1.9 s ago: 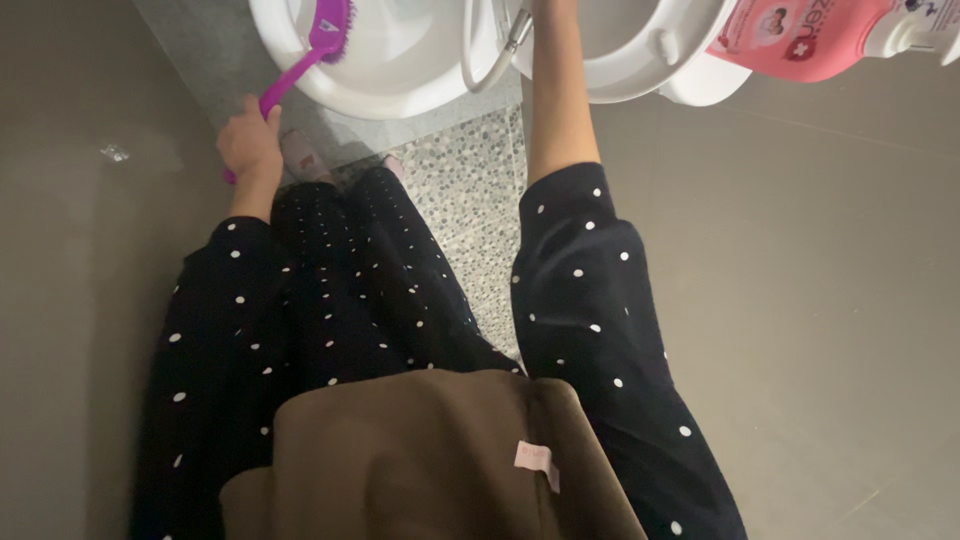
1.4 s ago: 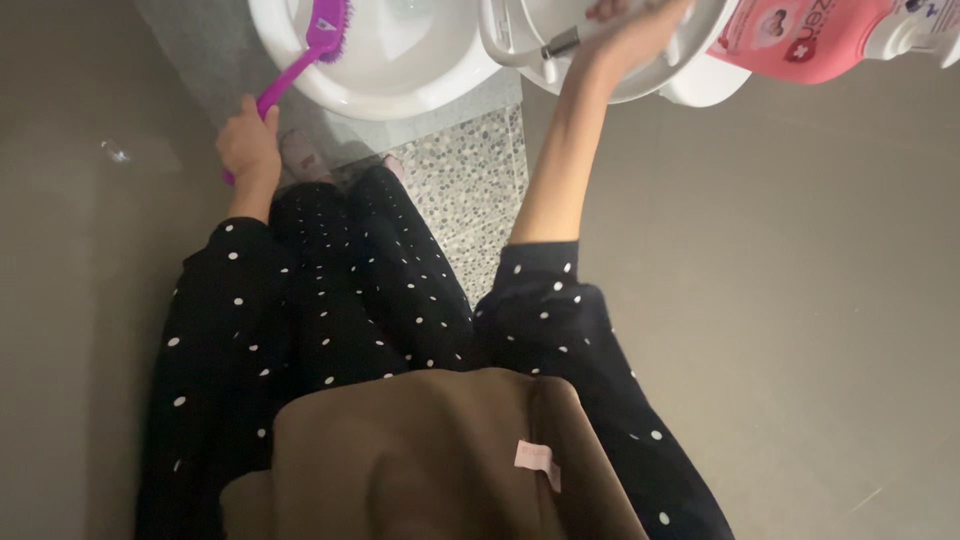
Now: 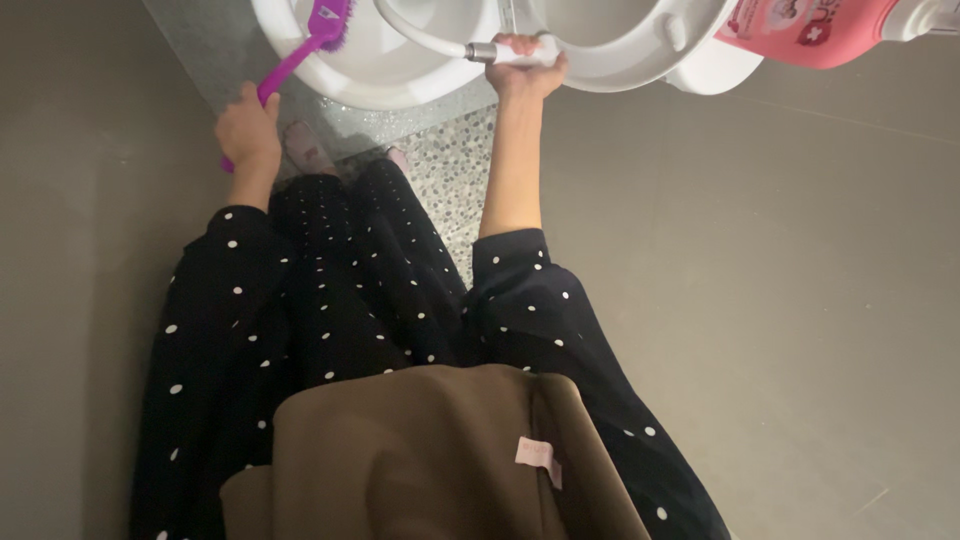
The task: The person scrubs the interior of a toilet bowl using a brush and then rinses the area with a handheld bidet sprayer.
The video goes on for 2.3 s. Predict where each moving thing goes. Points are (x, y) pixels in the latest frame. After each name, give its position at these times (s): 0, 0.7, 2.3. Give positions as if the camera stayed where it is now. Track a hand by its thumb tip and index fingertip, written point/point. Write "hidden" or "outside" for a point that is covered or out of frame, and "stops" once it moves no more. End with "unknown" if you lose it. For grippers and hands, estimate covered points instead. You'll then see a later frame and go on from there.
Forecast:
white handheld bidet sprayer: (518, 52) (591, 82) hidden
right hand: (564, 61)/(541, 48) (656, 93)/(612, 79) unknown

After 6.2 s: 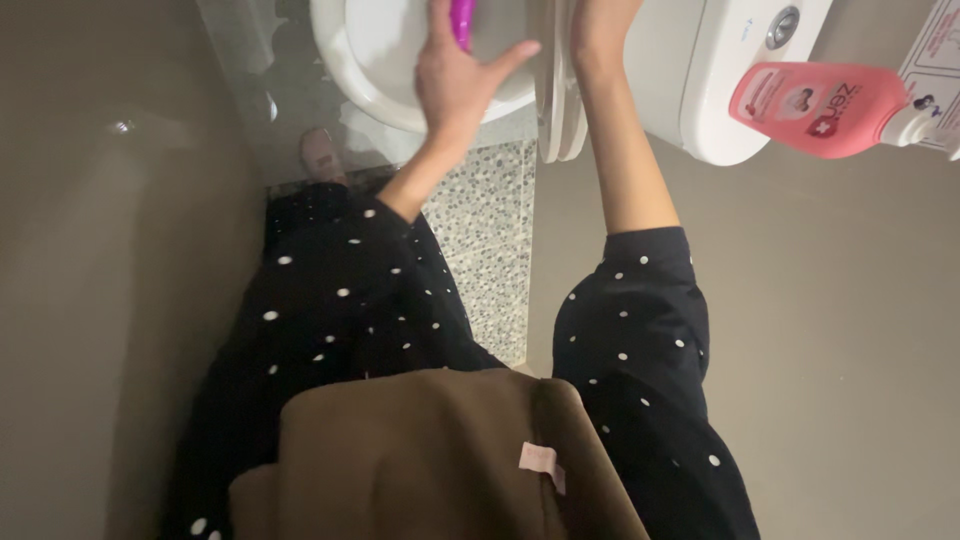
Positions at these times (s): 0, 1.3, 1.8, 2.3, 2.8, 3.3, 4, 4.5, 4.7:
purple toilet brush: (462, 18) outside (208, 11) outside outside outside (237, 8) (238, 26) (240, 33)
white handheld bidet sprayer: hidden outside outside outside outside outside outside outside (571, 3)
white toilet lid: hidden (663, 39) outside outside stops
left hand: (532, 47)/outside (273, 53)/(227, 34) (265, 46)/(203, 39) (238, 50)/(223, 61) (251, 59)/(263, 85) (251, 62)/(259, 87) (244, 66)/(246, 88) stops

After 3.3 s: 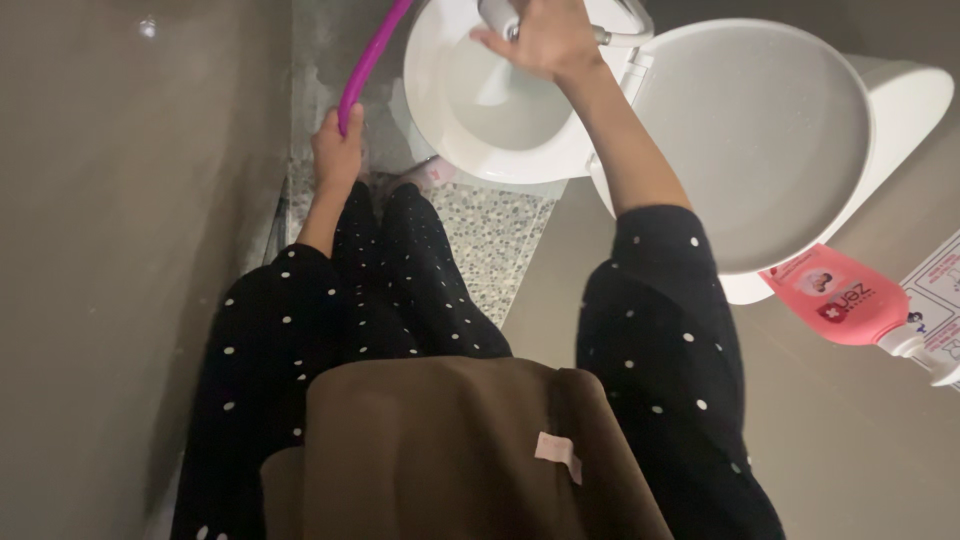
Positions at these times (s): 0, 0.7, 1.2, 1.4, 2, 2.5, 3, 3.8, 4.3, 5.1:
purple toilet brush: (374, 52) (365, 59) (360, 73) (359, 80) (351, 88) (342, 93) (341, 95) (330, 101) (337, 95) (366, 69)
white handheld bidet sprayer: (528, 24) (564, 59) (668, 110) (650, 159) (556, 203) (517, 143) (619, 127) (514, 162) (507, 166) (487, 181)
left hand: (359, 107)/(353, 126) (352, 109)/(343, 124) (352, 111)/(341, 127) (354, 114)/(342, 126) (350, 114)/(346, 125) (344, 117)/(339, 126) (342, 117)/(336, 127) (338, 114)/(335, 120) (342, 114)/(336, 127) (365, 115)/(350, 110)
right hand: (475, 37)/(504, 1) (518, 83)/(561, 60) (627, 142)/(660, 132) (620, 186)/(642, 179) (538, 226)/(558, 218) (493, 170)/(517, 151) (613, 132)/(625, 128) (501, 184)/(517, 174) unknown

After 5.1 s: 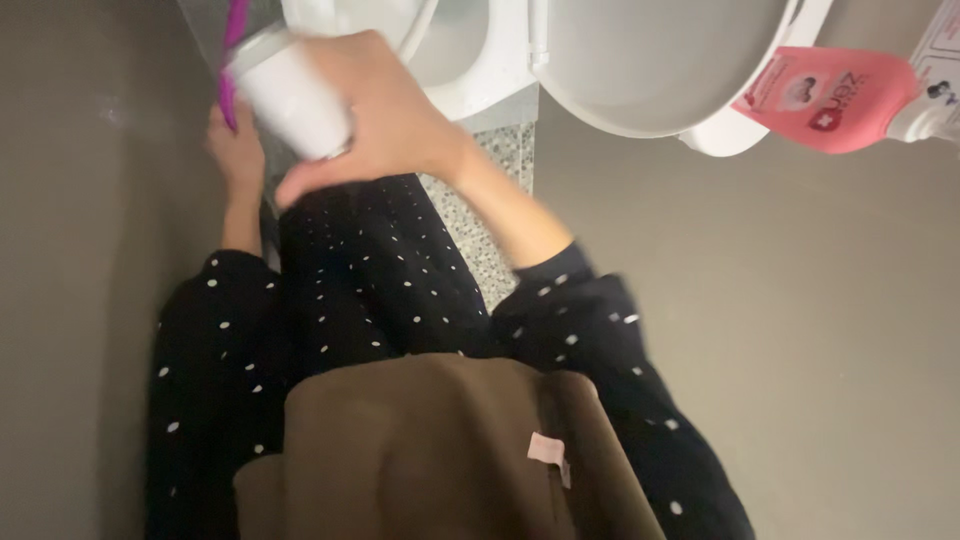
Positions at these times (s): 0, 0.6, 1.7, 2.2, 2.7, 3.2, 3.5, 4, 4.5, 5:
purple toilet brush: (231, 52) (245, 30) (252, 34) (249, 37) (252, 42) (250, 44) (252, 45) (256, 46) (259, 44) (251, 45)
white handheld bidet sprayer: (307, 90) (501, 102) (528, 155) (498, 97) (535, 152) (583, 165) (610, 130) (524, 81) (512, 92) (584, 128)
left hand: (252, 101)/(240, 103) (240, 102)/(240, 124) stops
right hand: (300, 192)/(291, 85) (503, 73)/(489, 83) (587, 166)/(546, 156) (565, 105)/(518, 95) (595, 163)/(550, 156) (638, 182)/(596, 160) (662, 153)/(620, 121) (575, 72)/(530, 64) (574, 81)/(521, 78) (635, 151)/(590, 115)

